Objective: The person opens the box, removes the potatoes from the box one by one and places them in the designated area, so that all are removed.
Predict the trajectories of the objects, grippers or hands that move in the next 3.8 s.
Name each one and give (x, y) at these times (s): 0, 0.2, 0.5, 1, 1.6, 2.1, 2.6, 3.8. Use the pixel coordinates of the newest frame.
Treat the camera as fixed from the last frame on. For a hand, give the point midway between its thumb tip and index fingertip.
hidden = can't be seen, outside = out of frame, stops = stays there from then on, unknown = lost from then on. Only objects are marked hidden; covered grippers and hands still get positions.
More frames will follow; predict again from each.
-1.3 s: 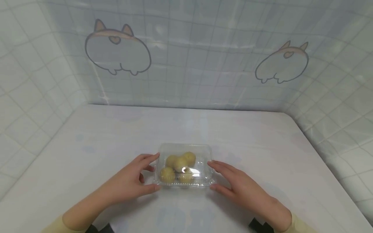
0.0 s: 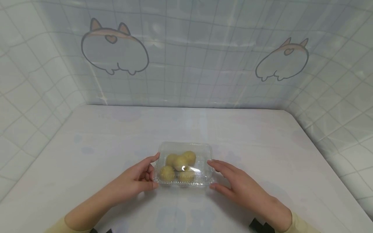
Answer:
left hand: (154, 170) (154, 170) (154, 170) (154, 170) (153, 169) (153, 169) (150, 165) (151, 139)
right hand: (205, 177) (205, 176) (205, 177) (205, 176) (205, 175) (209, 172) (211, 168) (213, 144)

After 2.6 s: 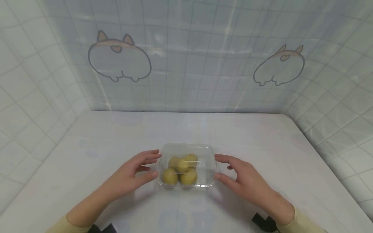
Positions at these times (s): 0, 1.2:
left hand: (153, 166) (154, 142)
right hand: (211, 169) (212, 146)

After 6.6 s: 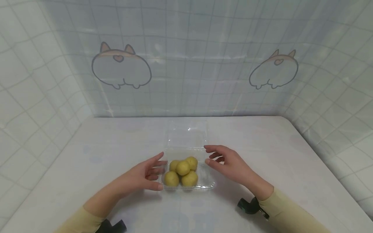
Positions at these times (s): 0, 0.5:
right hand: (200, 155) (190, 159)

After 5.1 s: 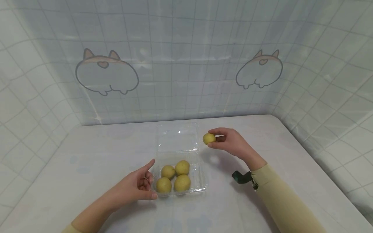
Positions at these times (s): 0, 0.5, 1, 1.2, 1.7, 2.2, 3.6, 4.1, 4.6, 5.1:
small yellow potato: (209, 138) (214, 138) (220, 137) (222, 136) (225, 137) stops
right hand: (203, 140) (208, 139) (214, 137) (217, 137) (221, 138) (221, 138) (223, 135) (224, 129) (208, 132) (196, 141)

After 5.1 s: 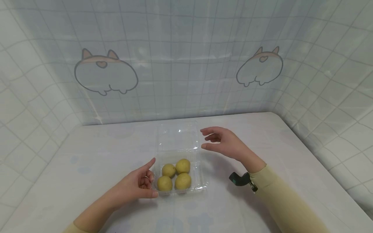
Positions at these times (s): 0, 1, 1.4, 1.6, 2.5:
right hand: (196, 140) (184, 163) (181, 173) (181, 177) (178, 184)

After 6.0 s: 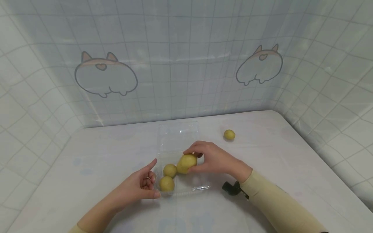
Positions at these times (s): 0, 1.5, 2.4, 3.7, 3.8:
oval yellow potato: (188, 162) (218, 134) (237, 125) (250, 128) (251, 129)
right hand: (181, 165) (210, 136) (230, 126) (244, 128) (244, 129)

